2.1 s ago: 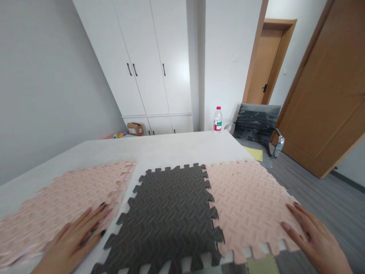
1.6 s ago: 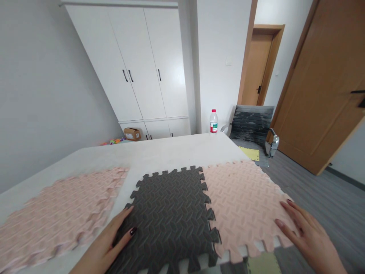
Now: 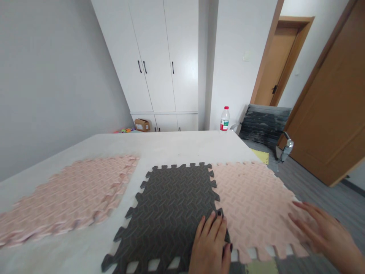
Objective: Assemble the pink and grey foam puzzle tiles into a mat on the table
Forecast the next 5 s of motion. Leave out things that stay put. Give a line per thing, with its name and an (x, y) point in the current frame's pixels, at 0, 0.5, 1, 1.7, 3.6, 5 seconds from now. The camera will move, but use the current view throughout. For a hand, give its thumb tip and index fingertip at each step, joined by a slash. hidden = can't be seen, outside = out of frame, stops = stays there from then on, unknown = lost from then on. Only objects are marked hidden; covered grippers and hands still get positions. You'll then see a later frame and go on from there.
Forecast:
pink foam puzzle tile: (79, 190) (79, 190) (79, 190) (79, 190) (130, 151) (224, 148)
left hand: (229, 242)/(230, 222) (224, 242)/(231, 224) (227, 256)/(230, 225) (226, 253)/(228, 230) (119, 166)/(119, 168) (204, 159)/(204, 159)
right hand: (296, 219)/(295, 204) (210, 171)/(206, 164) (209, 183)/(207, 166) (213, 197)/(208, 168) (272, 191)/(273, 175) (254, 163)/(256, 162)

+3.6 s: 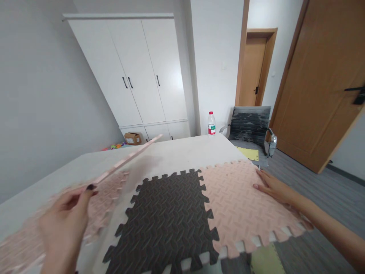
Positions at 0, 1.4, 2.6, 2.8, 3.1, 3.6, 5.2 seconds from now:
pink foam puzzle tile: (117, 167) (211, 151) (215, 151) stops
left hand: (104, 183)/(105, 184) (192, 164)/(192, 164) (203, 165)/(199, 163) (203, 164)/(200, 160) (208, 167)/(214, 165) (217, 169)/(216, 163) (232, 170)/(227, 162)
right hand: (256, 185)/(257, 170) (240, 161)/(241, 160) (243, 157)/(244, 156) (244, 156)/(244, 158) (246, 158)/(245, 158) (240, 156)/(246, 161) (227, 160)/(237, 158)

